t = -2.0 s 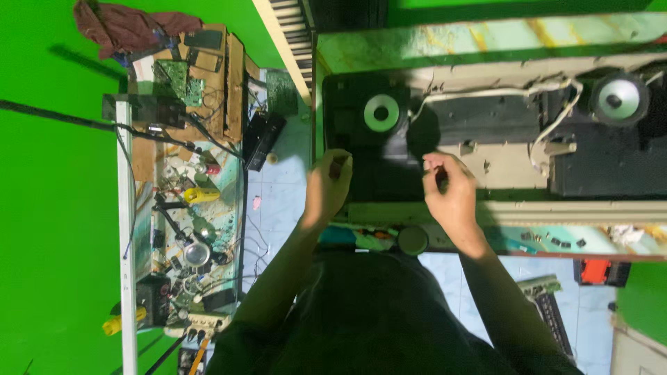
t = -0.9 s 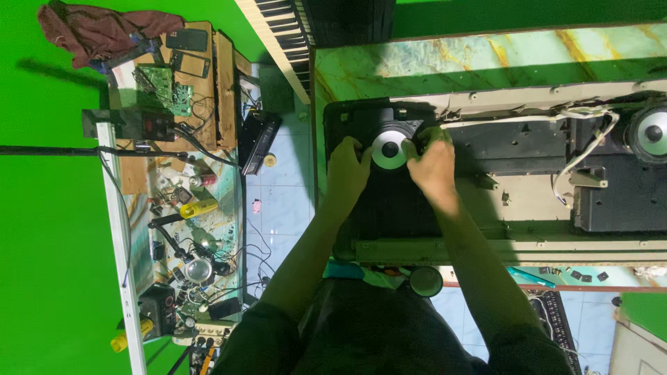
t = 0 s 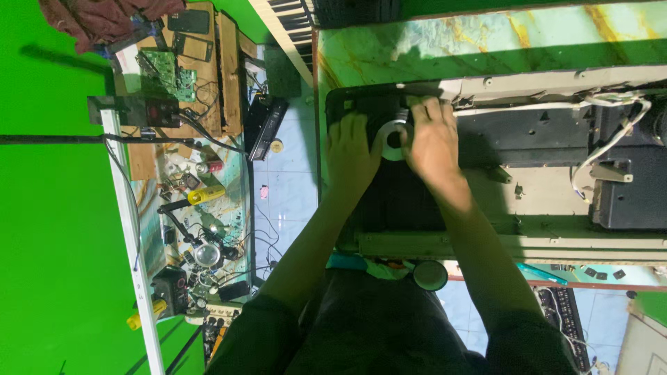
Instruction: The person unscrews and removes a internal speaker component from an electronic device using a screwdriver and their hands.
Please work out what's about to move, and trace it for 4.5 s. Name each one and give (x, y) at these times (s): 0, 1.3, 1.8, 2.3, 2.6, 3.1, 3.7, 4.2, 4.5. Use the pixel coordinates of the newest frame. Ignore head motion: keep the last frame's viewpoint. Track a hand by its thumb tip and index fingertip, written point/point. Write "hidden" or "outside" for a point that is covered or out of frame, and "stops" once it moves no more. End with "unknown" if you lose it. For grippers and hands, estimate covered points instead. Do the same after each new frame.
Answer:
left hand: (378, 138)/(362, 120) (372, 128)/(371, 107) (326, 167)/(326, 167) (308, 215)/(311, 208) (297, 199)/(310, 194) (264, 178)/(276, 171) (347, 131)/(349, 127) (398, 116)/(429, 107) (411, 122)/(438, 119)
right hand: (405, 130)/(414, 106) (409, 135)/(413, 121) (421, 189)/(424, 199) (392, 280)/(394, 285) (376, 278)/(377, 281) (322, 253)/(320, 253) (353, 209)/(355, 212) (397, 150)/(413, 161) (409, 150)/(420, 161)

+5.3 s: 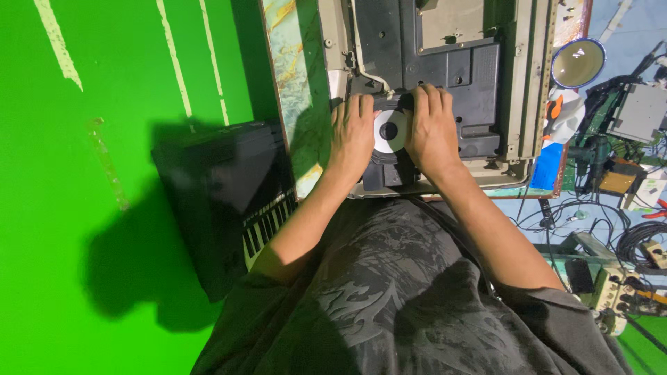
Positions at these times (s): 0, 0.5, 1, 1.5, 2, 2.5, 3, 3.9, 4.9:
round speaker with silver cone: (389, 131) (389, 128) (387, 127) (390, 129) (389, 128) (392, 131) (390, 130) (396, 131) (405, 108)
left hand: (380, 112)/(370, 102) (378, 108)/(372, 97) (381, 106)/(378, 91) (382, 108)/(382, 94) (376, 111)/(379, 95) (380, 106)/(382, 94) (377, 120)/(359, 118) (373, 126)/(360, 111) (370, 111)/(385, 86)
right hand: (413, 119)/(416, 86) (410, 117)/(413, 84) (400, 106)/(405, 87) (404, 106)/(400, 92) (405, 107)/(400, 93) (416, 112)/(413, 103) (413, 125)/(431, 126) (424, 121)/(416, 111) (451, 142)/(426, 106)

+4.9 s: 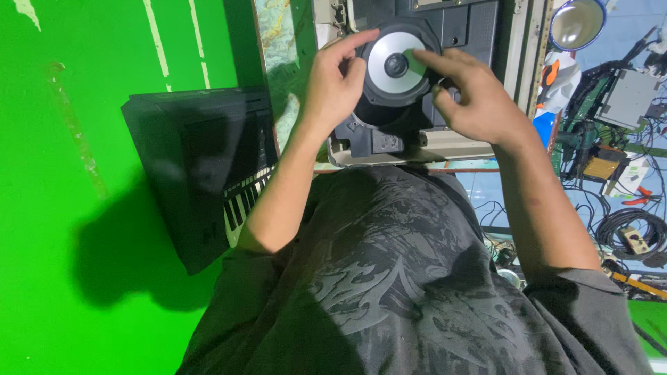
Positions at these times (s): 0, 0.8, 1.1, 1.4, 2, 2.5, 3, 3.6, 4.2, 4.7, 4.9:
round speaker with silver cone: (396, 65) (378, 63) (383, 21) (387, 11) outside outside stops
left hand: (358, 61)/(375, 32) (341, 29)/(360, 36) outside outside outside outside outside outside (318, 52)/(322, 53) (332, 126)/(335, 102) (345, 156)/(347, 127)
right hand: (444, 95)/(419, 53) (408, 85)/(406, 65) (416, 15)/(414, 15) outside outside outside outside outside (425, 51)/(427, 62) (411, 145)/(420, 111) (425, 167)/(429, 136)

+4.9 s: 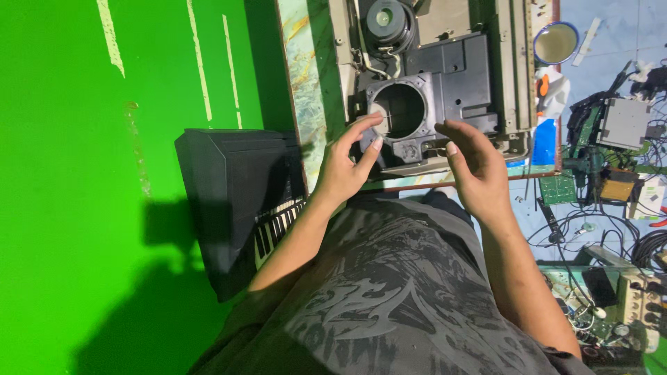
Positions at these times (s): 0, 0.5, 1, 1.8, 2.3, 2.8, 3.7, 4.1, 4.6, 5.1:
left hand: (378, 143)/(378, 119) (473, 181)/(477, 164) outside outside outside outside outside outside (435, 15)/(418, 41) (416, 41)/(406, 58)
right hand: (449, 147)/(448, 121) (572, 205)/(568, 180) outside outside outside outside outside outside outside (409, 12)/(367, 1)

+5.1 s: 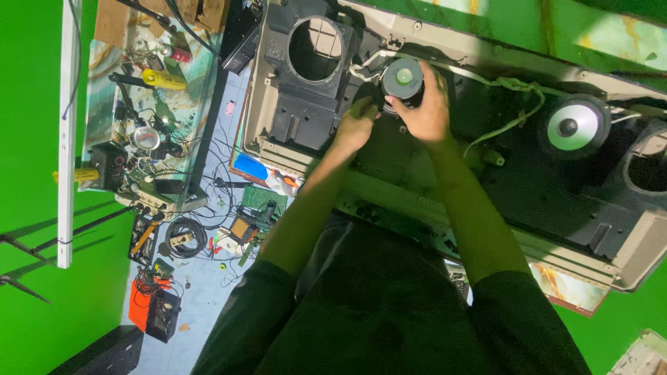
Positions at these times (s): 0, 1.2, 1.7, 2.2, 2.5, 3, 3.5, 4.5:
round speaker with silver cone: (404, 81) (368, 95) (363, 75) (391, 78) (392, 82) (394, 81) (401, 87) (399, 90)
left hand: (375, 107)/(372, 97) (337, 75)/(383, 93) (344, 81)/(394, 95) (376, 89)/(377, 84) (397, 104)/(360, 75) (393, 106)/(364, 79) (380, 119)/(366, 97) (341, 244)/(340, 237)
right hand: (390, 99)/(422, 60) (394, 111)/(396, 93) (381, 73)/(376, 70) (423, 95)/(415, 87) (410, 99)/(407, 88) (381, 95)/(414, 63) (380, 94)/(408, 68) (378, 251)/(384, 248)

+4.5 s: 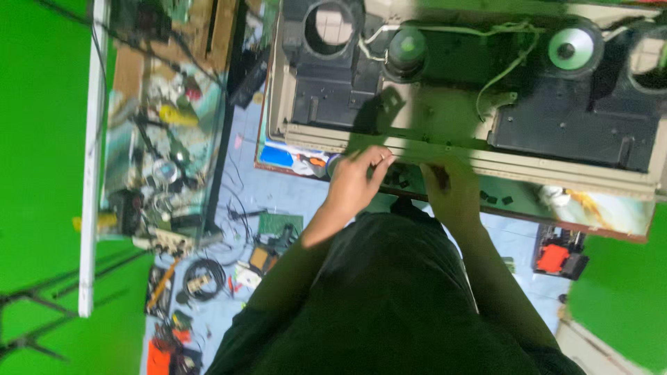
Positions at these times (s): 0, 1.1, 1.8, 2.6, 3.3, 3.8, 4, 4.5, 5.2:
slim teal brush: hidden hidden hidden (433, 217) (331, 175) (342, 176) (341, 174) (334, 170) (335, 173)
left hand: (389, 159)/(387, 153) (402, 215)/(408, 205) (423, 201)/(432, 186) (410, 227)/(400, 201) (334, 187)/(324, 155) (337, 186)/(326, 152) (335, 186)/(325, 153) (336, 185)/(322, 148) (337, 186)/(327, 152)
right hand: (424, 167)/(430, 164) (448, 220)/(454, 212) (442, 198)/(444, 198) (452, 237)/(446, 229) (350, 193)/(348, 183) (349, 189)/(351, 179) (346, 188)/(351, 182) (346, 194)/(347, 179) (343, 191)/(354, 193)

